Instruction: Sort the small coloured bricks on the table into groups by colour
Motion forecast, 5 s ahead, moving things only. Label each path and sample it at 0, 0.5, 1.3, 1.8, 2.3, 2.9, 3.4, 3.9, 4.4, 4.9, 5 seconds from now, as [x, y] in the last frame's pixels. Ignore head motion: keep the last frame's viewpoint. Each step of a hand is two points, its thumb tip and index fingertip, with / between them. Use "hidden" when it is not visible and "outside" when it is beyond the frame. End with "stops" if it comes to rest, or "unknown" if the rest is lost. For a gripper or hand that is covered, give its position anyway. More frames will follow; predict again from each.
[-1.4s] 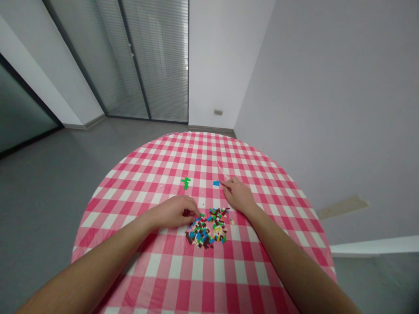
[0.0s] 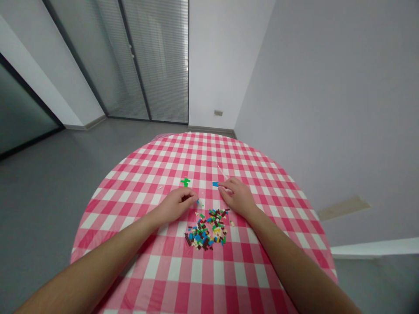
small blue brick: [198, 201] [202, 202] [213, 190] [220, 185] [220, 186] [219, 185] hidden hidden hidden hidden hidden
left hand: [196, 197]/[196, 204] [200, 200]/[200, 207] [200, 200]/[200, 208] [201, 204]/[202, 211] [201, 205]/[200, 213] [201, 204]/[201, 213] [193, 219]/[200, 226] [197, 222]/[201, 224] [198, 221]/[197, 225] [198, 200]/[198, 204] [200, 204]/[200, 205]
right hand: [220, 188]/[218, 186] [204, 206]/[206, 205] [215, 191]/[213, 193] [222, 186]/[221, 188] [223, 187]/[220, 187] [223, 188]/[221, 188] [222, 188]/[219, 186] [222, 187]/[219, 186] [223, 187]/[220, 186] [212, 197]/[208, 195] [206, 205]/[202, 203]

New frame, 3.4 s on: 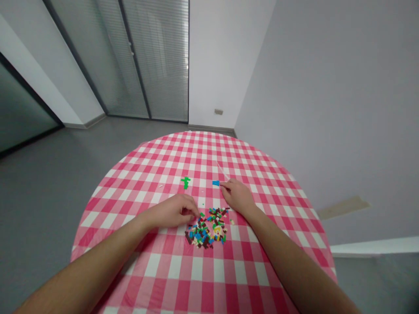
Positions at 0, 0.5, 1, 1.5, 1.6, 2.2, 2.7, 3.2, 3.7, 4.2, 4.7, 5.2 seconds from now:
small blue brick: hidden hidden hidden [198, 196] [202, 201] [225, 183] [222, 182] [223, 182] [220, 182] [219, 182] hidden hidden
left hand: [193, 218]/[200, 224] [198, 220]/[201, 222] [198, 219]/[197, 223] [198, 199]/[198, 203] [200, 202]/[200, 204] [199, 202]/[200, 204] [200, 205]/[201, 208] [200, 205]/[201, 209] [200, 206]/[200, 209] stops
right hand: [222, 186]/[219, 185] [222, 186]/[219, 185] [223, 186]/[220, 184] [213, 196]/[208, 194] [206, 203]/[202, 202] [227, 182]/[227, 184] [225, 183]/[222, 182] [226, 183]/[224, 184] [225, 184]/[222, 181] [224, 185]/[220, 182] [218, 201]/[214, 202] [214, 210]/[212, 212]

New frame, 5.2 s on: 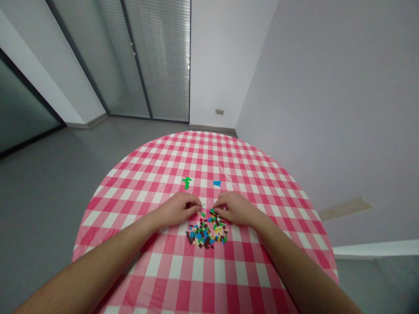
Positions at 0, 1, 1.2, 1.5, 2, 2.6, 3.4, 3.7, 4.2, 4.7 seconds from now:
right hand: [215, 210]/[213, 213] [217, 206]/[214, 207] [224, 193]/[220, 193] [228, 188]/[223, 187] [229, 189]/[225, 186] [226, 186]/[222, 184] [225, 187]/[221, 185] [225, 187]/[221, 185] [213, 208]/[209, 209] [212, 211]/[204, 212]

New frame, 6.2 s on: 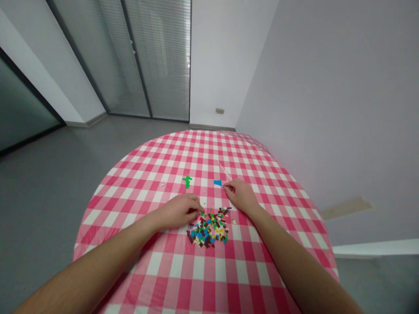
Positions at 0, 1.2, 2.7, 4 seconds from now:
left hand: [199, 212]/[205, 217] [199, 213]/[203, 216] [191, 223]/[202, 227] [203, 205]/[206, 205]
right hand: [225, 187]/[223, 188] [224, 187]/[222, 188] [216, 230]/[210, 233] [205, 208]/[202, 209]

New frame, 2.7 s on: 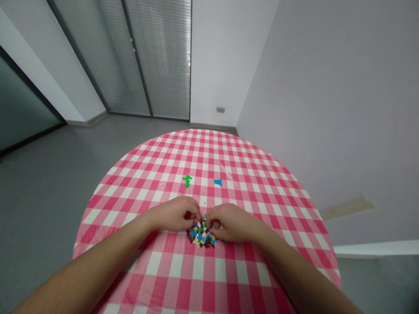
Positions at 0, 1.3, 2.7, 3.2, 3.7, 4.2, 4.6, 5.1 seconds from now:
small blue brick: hidden [204, 204] [223, 184] stops
small dark brown brick: hidden hidden [230, 208] [230, 208] [229, 209] [207, 206] [205, 209] [185, 203]
left hand: [190, 223]/[201, 227] [203, 205]/[206, 204] [201, 205]/[205, 209] [201, 206]/[205, 211] [195, 215]/[201, 221] [205, 208]/[204, 208] [204, 210]/[203, 214] [180, 203]/[183, 205]
right hand: [216, 230]/[210, 233] [205, 208]/[202, 208] [225, 186]/[224, 186] [226, 194]/[223, 195] [234, 207]/[229, 211] [210, 210]/[209, 208] [207, 213]/[211, 207] [224, 198]/[221, 199]

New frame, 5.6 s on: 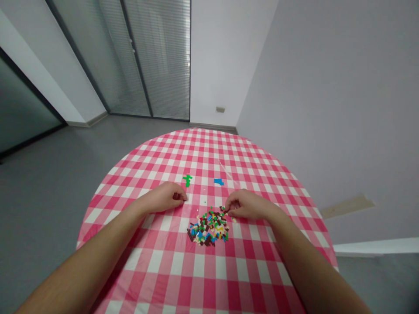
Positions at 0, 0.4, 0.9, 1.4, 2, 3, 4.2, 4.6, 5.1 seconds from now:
small dark brown brick: hidden [227, 213] [223, 208] [207, 204] [206, 205] [184, 201] hidden hidden [185, 201]
small green brick: hidden hidden hidden hidden hidden [213, 212] [206, 209] [205, 204] [186, 183]
left hand: [181, 201]/[186, 203] [183, 200]/[187, 205] [184, 196]/[189, 200] [202, 205]/[204, 205] [203, 208]/[208, 207] [182, 202]/[184, 204] [205, 211]/[204, 209] [206, 207]/[207, 204] [185, 184]/[186, 184]
right hand: [233, 212]/[226, 213] [235, 215]/[227, 215] [227, 211]/[224, 209] [208, 206]/[213, 200] [206, 204]/[217, 199] [217, 214]/[216, 214] [205, 213]/[210, 210] [210, 207]/[211, 208] [212, 217]/[205, 219]

